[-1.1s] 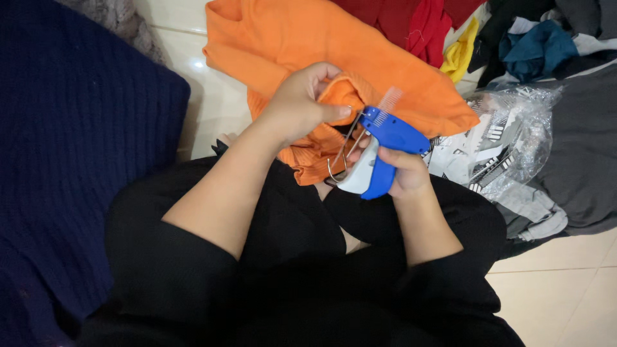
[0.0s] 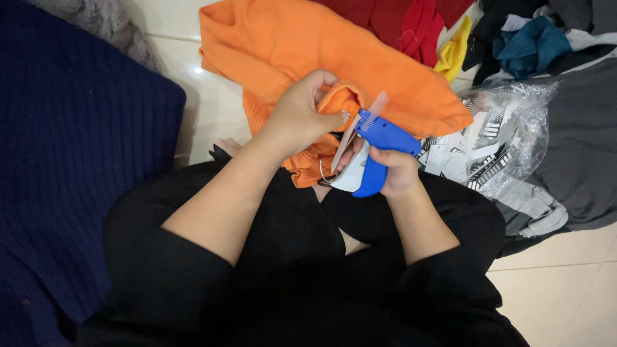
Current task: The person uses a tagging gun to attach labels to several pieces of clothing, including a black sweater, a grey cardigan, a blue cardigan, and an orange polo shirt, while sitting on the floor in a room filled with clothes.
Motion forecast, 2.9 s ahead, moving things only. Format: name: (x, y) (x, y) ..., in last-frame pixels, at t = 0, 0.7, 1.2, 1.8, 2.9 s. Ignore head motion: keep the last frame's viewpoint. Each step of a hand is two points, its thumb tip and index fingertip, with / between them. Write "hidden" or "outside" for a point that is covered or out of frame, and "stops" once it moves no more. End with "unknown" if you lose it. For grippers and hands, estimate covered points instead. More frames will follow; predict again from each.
orange polo shirt: (318, 72) (321, 66) (338, 75) (361, 80) (344, 105)
blue tagging gun: (378, 149) (377, 145) (517, 147) (506, 142) (506, 142)
black and white striped label: (344, 144) (339, 137) (329, 122) (336, 124) hidden
left hand: (346, 119)/(344, 92) (350, 116)/(353, 112) (322, 94)/(322, 90) (337, 120)/(326, 66) (235, 92)/(197, 72)
right hand: (369, 157)/(353, 154) (369, 146)/(347, 147) (488, 145)/(494, 129) (538, 140)/(559, 141) (421, 146)/(430, 128)

